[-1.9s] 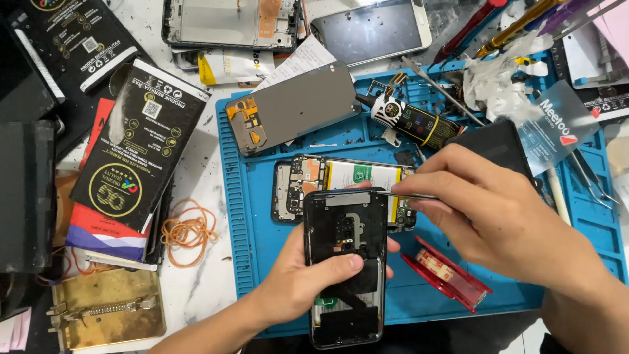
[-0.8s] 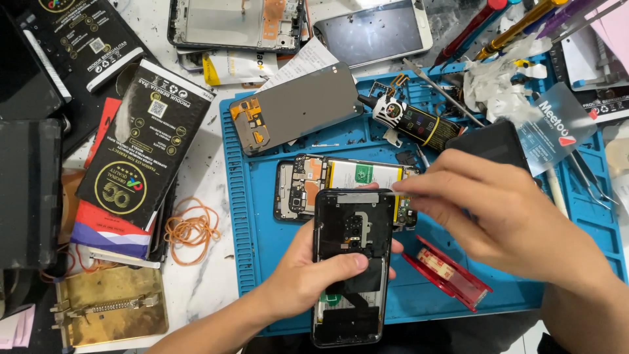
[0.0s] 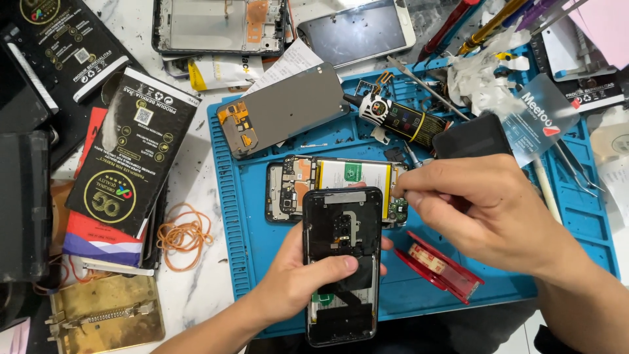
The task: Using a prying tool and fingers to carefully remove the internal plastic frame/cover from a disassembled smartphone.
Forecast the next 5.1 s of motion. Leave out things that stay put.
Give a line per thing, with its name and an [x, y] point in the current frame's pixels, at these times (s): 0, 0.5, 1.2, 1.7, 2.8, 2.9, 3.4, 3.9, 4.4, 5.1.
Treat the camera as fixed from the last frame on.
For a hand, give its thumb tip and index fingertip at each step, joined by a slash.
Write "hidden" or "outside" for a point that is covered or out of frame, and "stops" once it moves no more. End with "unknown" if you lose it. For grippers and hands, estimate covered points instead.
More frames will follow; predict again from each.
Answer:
straight metal tweezers: [410, 176] [414, 173] hidden hidden [360, 196] [359, 195] [353, 197] [349, 199] [358, 200] [368, 201]
left hand: [357, 261]/[368, 210] [357, 262]/[373, 223] [358, 264]/[374, 227] [355, 264]/[372, 225] [357, 274]/[358, 183] [357, 273]/[359, 182] [357, 273]/[355, 181] [361, 274]/[355, 182] [363, 278]/[371, 219] [365, 282]/[367, 204]
right hand: [414, 190]/[398, 193] [412, 186]/[392, 169] [422, 173]/[413, 175] [435, 149]/[424, 149] [391, 211]/[369, 190] [393, 207]/[367, 189] [383, 211]/[360, 193] [377, 213]/[358, 198] [405, 189]/[359, 191] [408, 193]/[370, 185]

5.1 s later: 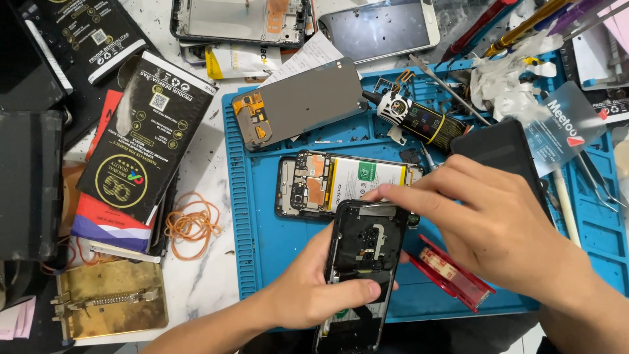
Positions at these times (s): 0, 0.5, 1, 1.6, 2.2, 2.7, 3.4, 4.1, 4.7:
straight metal tweezers: [385, 204] [426, 193] [384, 203] [382, 207] [399, 209] [409, 191] hidden hidden hidden
left hand: [379, 286]/[382, 206] [379, 283]/[379, 186] [376, 283]/[378, 186] [377, 286]/[390, 231] [379, 293]/[395, 229] [381, 292]/[391, 200] [381, 295]/[393, 203] [380, 293]/[394, 204] [379, 293]/[390, 198]
right hand: [427, 198]/[389, 187] [436, 194]/[385, 190] [426, 211]/[392, 190] [430, 205]/[381, 193] [417, 215]/[392, 194] [420, 194]/[407, 188] [428, 181]/[417, 178] [462, 121]/[473, 127] [470, 110]/[486, 135]

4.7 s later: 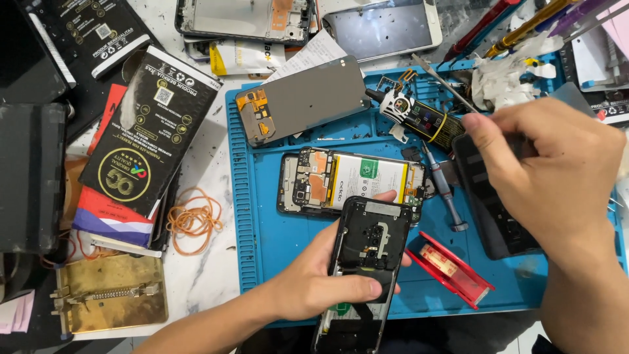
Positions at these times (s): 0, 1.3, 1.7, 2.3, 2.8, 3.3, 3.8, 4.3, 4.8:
black phone back cover frame: [363, 276] [351, 277] [348, 275] stops
straight metal tweezers: hidden [374, 221] [364, 219] [364, 212] [363, 210] [362, 213] [368, 218] [398, 212] [374, 223]
left hand: [382, 287]/[393, 195] [339, 214]/[395, 244] [334, 208]/[391, 233] [335, 209]/[391, 234] [336, 209]/[390, 252] [335, 211]/[388, 228] [338, 217]/[378, 191] [336, 214]/[379, 190] [336, 212]/[380, 187]
right hand: [473, 109]/[488, 134] [399, 228]/[381, 210] [397, 229]/[370, 211] [395, 220]/[374, 206] [393, 215]/[373, 206] [389, 219]/[371, 208] [409, 212]/[379, 207] [402, 225]/[382, 213] [408, 220]/[384, 213]

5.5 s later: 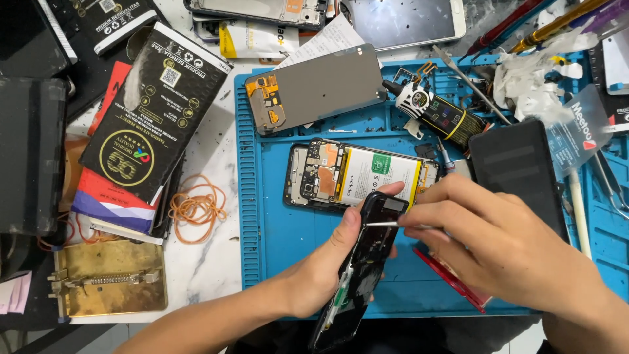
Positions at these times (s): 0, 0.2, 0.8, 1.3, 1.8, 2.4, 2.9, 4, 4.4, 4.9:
black phone back cover frame: [360, 270] [360, 270] [355, 270] [354, 268] [359, 261] [355, 256] [355, 254] stops
straight metal tweezers: [398, 224] [394, 219] [467, 278] [439, 215] [432, 221] [406, 234] hidden [411, 235] [441, 236] [425, 239]
left hand: [347, 207]/[396, 183] [346, 208]/[396, 186] [338, 203]/[388, 182] [333, 199]/[385, 177] [362, 224]/[356, 163] [380, 240]/[377, 220] [376, 236]/[373, 234] [383, 244]/[387, 240] [383, 242]/[385, 240] [381, 242]/[380, 239]
right hand: [422, 233]/[406, 216] [439, 214]/[400, 203] [483, 268]/[429, 256] [447, 230]/[421, 207] [430, 231]/[400, 214] [421, 242]/[384, 226] [431, 248]/[392, 244] [432, 240]/[392, 231] [466, 241]/[427, 230] [398, 247]/[386, 230]

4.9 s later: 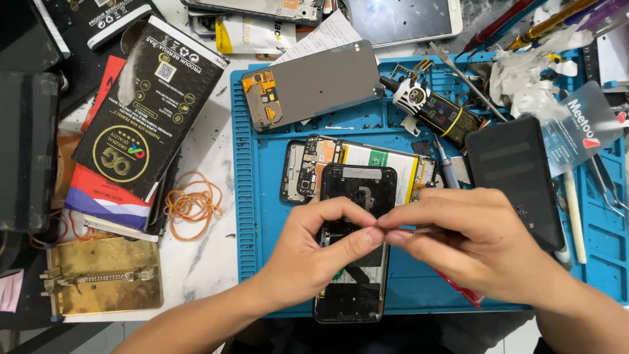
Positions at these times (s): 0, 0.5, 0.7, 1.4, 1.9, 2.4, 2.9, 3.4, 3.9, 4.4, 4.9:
black phone back cover frame: [356, 244] [355, 243] [355, 243] [358, 244] [362, 245] [362, 246] [365, 256] [361, 283] [381, 324] [240, 352] [224, 314]
straight metal tweezers: [423, 230] [454, 216] [485, 206] [472, 159] hidden hidden hidden hidden [479, 144] stops
opened Oppo phone with exposed battery: [367, 165] [367, 165] [367, 165] [367, 165] [367, 165] [367, 165] [367, 165] [367, 165] [367, 165] [358, 179] [359, 172]
left hand: [378, 234]/[377, 231] [379, 231]/[376, 230] [378, 229]/[378, 229] [380, 229]/[380, 232] [383, 231]/[380, 232] [381, 230]/[380, 231] [389, 240]/[389, 241] [397, 286]/[400, 285] outside outside [234, 351]/[246, 346]
right hand: [395, 238]/[384, 222] [418, 229]/[410, 231] [464, 215]/[451, 217] [478, 164]/[462, 162] [489, 129]/[472, 135] [563, 105]/[548, 131] [505, 117]/[510, 72] [474, 121]/[480, 102] [461, 122]/[464, 110] [333, 211]/[305, 178] [328, 203]/[326, 196]

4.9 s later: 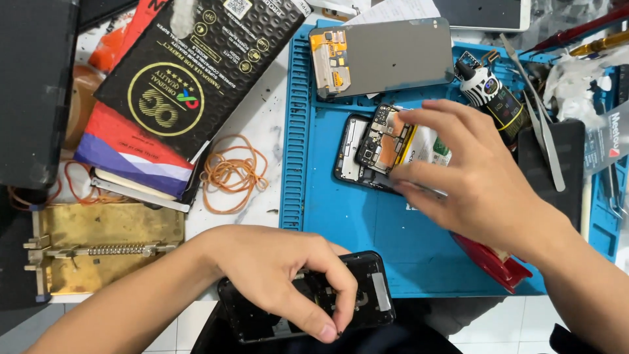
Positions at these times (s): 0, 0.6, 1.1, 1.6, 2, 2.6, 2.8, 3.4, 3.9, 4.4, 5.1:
black phone back cover frame: [307, 298] [307, 285] [310, 277] [321, 268] [327, 264] [359, 243] [359, 235] [352, 232] stops
opened Oppo phone with exposed battery: [421, 155] [420, 156] [423, 149] [422, 148] [416, 148] [419, 142] stops
left hand: [334, 339]/[333, 332] [339, 321]/[336, 317] [340, 311]/[336, 308] [339, 300]/[338, 298] [319, 305]/[323, 305] [318, 287]/[326, 285] [340, 274]/[333, 274] [342, 276]/[332, 277] [338, 278]/[331, 280] stops
right hand: [396, 185]/[400, 177] [384, 182]/[393, 198] [384, 188]/[393, 189] [382, 191]/[383, 187] [384, 183]/[389, 185] [417, 200]/[419, 203] [440, 210]/[442, 216] [417, 194]/[391, 193] [384, 212]/[376, 208] [383, 207]/[374, 208] [376, 207]/[363, 220]

